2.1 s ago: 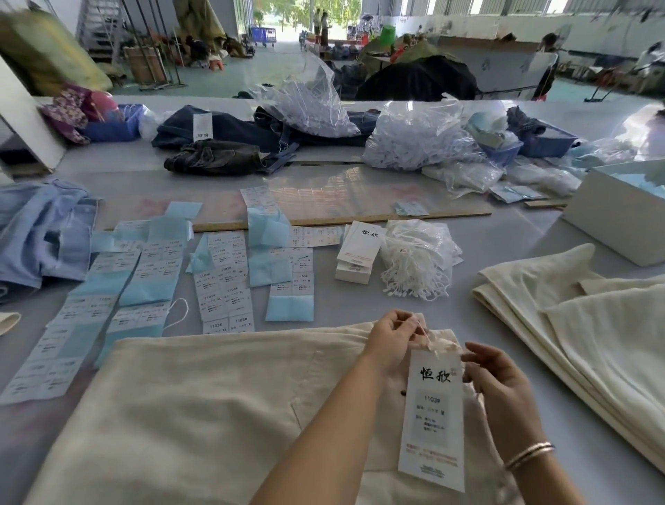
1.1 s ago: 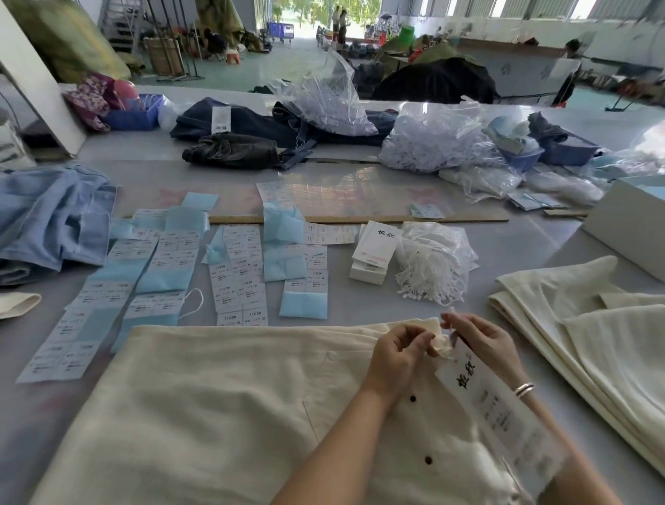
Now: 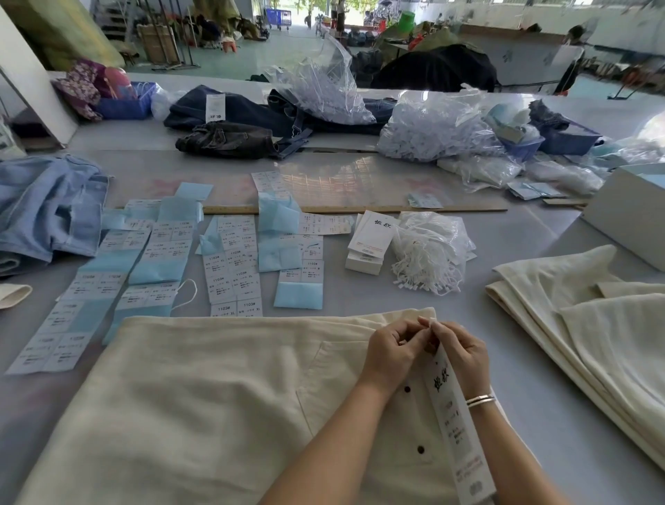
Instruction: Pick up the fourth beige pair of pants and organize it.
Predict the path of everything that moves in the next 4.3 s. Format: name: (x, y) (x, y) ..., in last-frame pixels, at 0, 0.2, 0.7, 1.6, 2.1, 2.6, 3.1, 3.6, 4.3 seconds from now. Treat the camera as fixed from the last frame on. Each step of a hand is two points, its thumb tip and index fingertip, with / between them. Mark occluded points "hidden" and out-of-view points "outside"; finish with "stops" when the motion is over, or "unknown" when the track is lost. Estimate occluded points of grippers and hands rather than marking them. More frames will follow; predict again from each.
white printed hang tag: (458, 425) (454, 425) (450, 426) (458, 427) (468, 430) (471, 430) (468, 430) (468, 428) (463, 398)
left hand: (426, 329)/(430, 335) (426, 332)/(430, 332) (425, 332)/(429, 332) (428, 335)/(430, 334) (428, 337)/(429, 337) (431, 337)/(434, 338) (432, 335)/(437, 338) (426, 327)/(428, 333) (105, 388)/(46, 383)
right hand: (430, 323)/(420, 323) (429, 324)/(420, 325) (432, 326)/(421, 327) (432, 328)/(430, 327) (440, 326)/(436, 324) (438, 331)/(441, 329) (437, 330)/(435, 317) (430, 332)/(425, 325) (492, 283)/(478, 274)

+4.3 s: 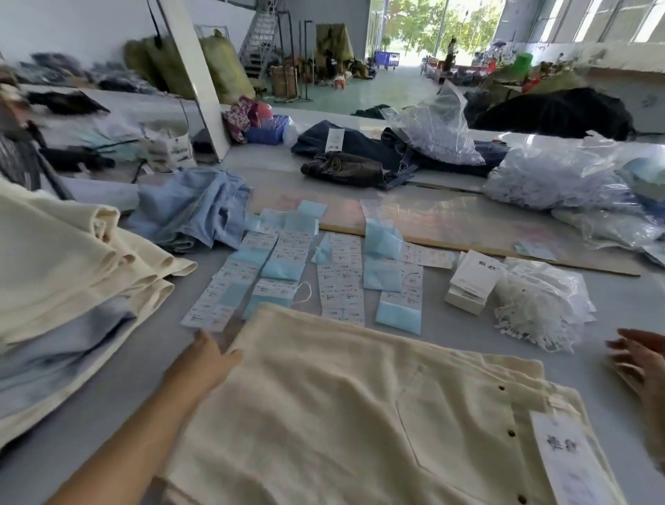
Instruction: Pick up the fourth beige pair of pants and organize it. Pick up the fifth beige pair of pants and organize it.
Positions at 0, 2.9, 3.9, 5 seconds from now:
beige pants: (57, 250) (351, 366) (369, 439) (367, 442)
left hand: (242, 353)/(203, 338) (239, 231)/(228, 236) (426, 435)/(413, 374) (361, 367)/(374, 367)
right hand: (626, 349)/(607, 336) (504, 329)/(480, 304) (529, 455)/(550, 456) (363, 388)/(375, 404)

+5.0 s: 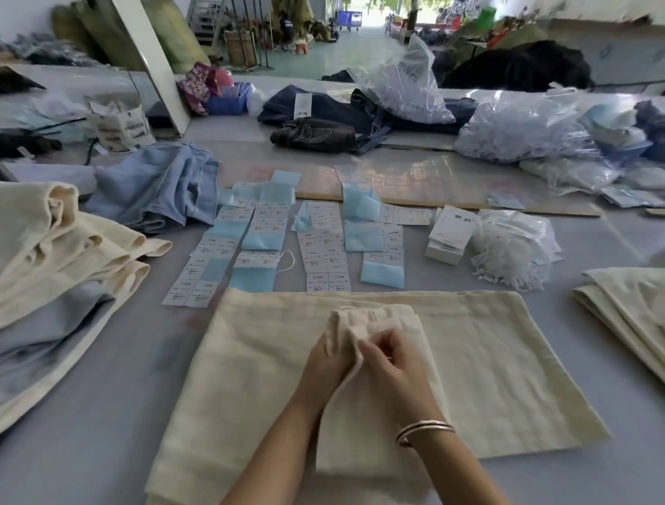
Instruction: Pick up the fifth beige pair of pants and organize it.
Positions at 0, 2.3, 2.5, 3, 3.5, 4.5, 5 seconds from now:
beige pants: (364, 390) (365, 382) (370, 370) stops
white printed hang tag: (453, 227) (453, 227) (453, 227) (453, 222) (453, 223) (269, 305) (272, 305)
left hand: (353, 321)/(364, 321) (411, 334)/(423, 314) (410, 344)/(420, 327) (407, 353)/(418, 337) (405, 337)/(416, 325) (261, 276)/(264, 283) (263, 286)/(267, 278)
right hand: (356, 339)/(369, 353) (537, 354)/(539, 369) (535, 288)/(524, 290) (449, 240)/(455, 243) (459, 238)/(463, 242) (301, 252)/(298, 253) (263, 263)/(271, 269)

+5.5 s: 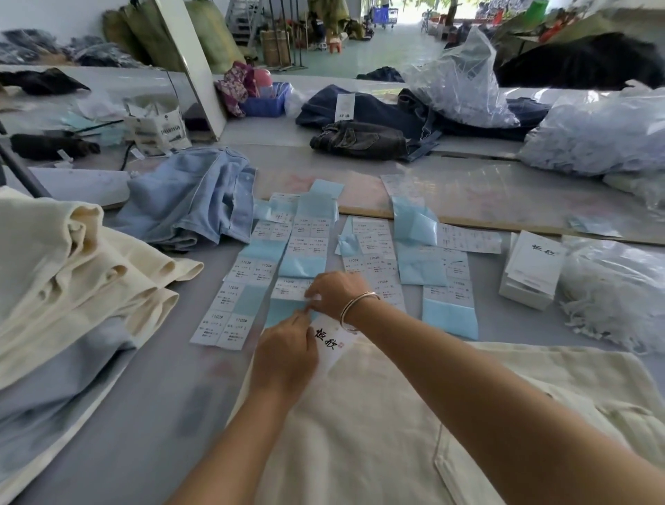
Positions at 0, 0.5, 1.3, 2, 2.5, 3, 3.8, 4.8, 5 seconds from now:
white printed hang tag: (317, 356) (319, 355) (423, 371) (437, 402) (425, 398) (466, 417) stops
small white label sticker: (302, 291) (316, 297) (487, 351) (432, 391) (422, 396) hidden hidden hidden hidden
left hand: (306, 328)/(308, 314) (305, 332)/(306, 325) (396, 337)/(402, 345) (412, 354)/(423, 369) (420, 362)/(425, 367) (455, 376)/(442, 341) stops
right hand: (302, 296)/(307, 294) (306, 296)/(316, 292) (491, 374)/(486, 360) (437, 412)/(434, 401) outside/(417, 454) (579, 315)/(569, 315) outside (590, 277)/(601, 289) (619, 271)/(622, 275)

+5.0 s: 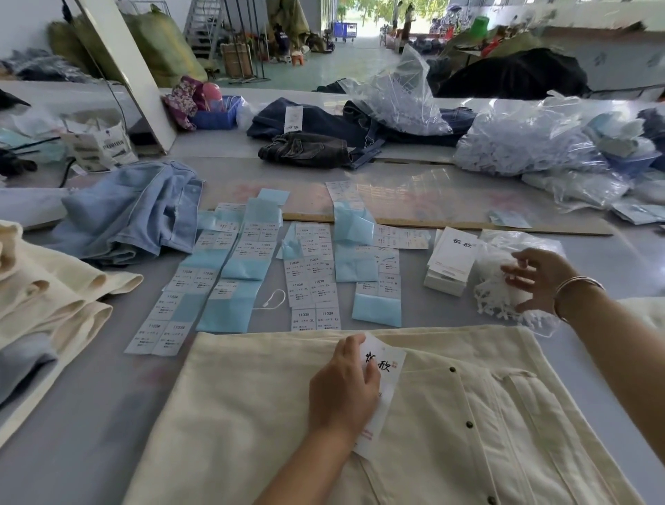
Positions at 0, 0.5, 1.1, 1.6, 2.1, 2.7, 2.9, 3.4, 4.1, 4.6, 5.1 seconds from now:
white printed hang tag: (375, 394) (375, 394) (375, 394) (375, 394) (325, 424) (322, 422) (318, 399) (346, 387) (351, 391) (353, 392) (373, 433)
white tag string: hidden (533, 271) (529, 272) (538, 276) (416, 380) (398, 362) (385, 369) (376, 360) (383, 356) (372, 359) (395, 362)
left hand: (372, 358)/(364, 333) (372, 359)/(364, 334) (373, 358)/(363, 332) (372, 356)/(366, 333) (351, 408)/(355, 375) (389, 415)/(366, 395) (342, 361)/(348, 375) (339, 365)/(352, 360) (354, 371)/(367, 362) (358, 370)/(365, 362) (386, 353)/(385, 363)
right hand: (512, 257)/(513, 260) (521, 251)/(532, 266) (520, 248)/(523, 251) (516, 263)/(517, 271) (424, 386)/(419, 367) (397, 354)/(402, 357) (391, 348)/(390, 354) (368, 360)/(363, 364) (378, 357)/(375, 364) (369, 364)/(365, 370) (417, 372)/(411, 361)

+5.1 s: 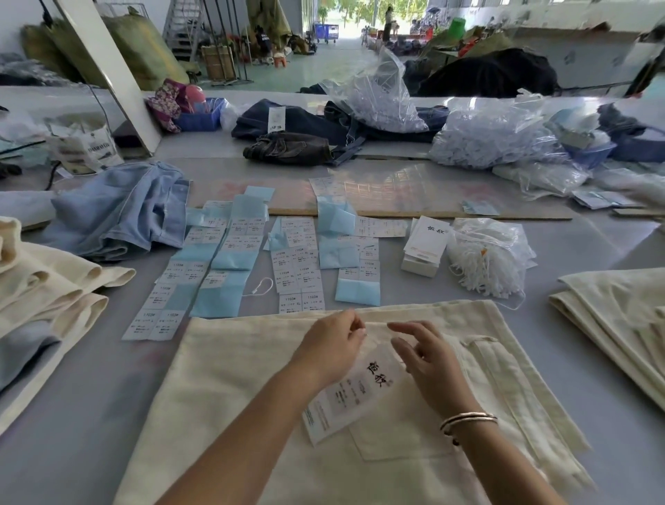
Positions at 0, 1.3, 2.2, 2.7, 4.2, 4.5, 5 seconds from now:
white printed hang tag: (353, 394) (441, 388) (448, 393) (448, 380) (458, 408) stops
small white label sticker: (351, 394) (441, 387) (447, 391) (450, 379) (463, 403) stops
white tag string: (372, 331) (474, 338) (476, 334) (501, 335) (451, 339) stops
left hand: (364, 324)/(363, 332) (467, 326)/(472, 324) (470, 325)/(472, 325) (465, 301)/(470, 304) (450, 342)/(438, 331) stops
right hand: (391, 339)/(385, 329) (475, 334)/(469, 338) (475, 337)/(469, 333) (509, 356)/(507, 330) (449, 330)/(442, 337) stops

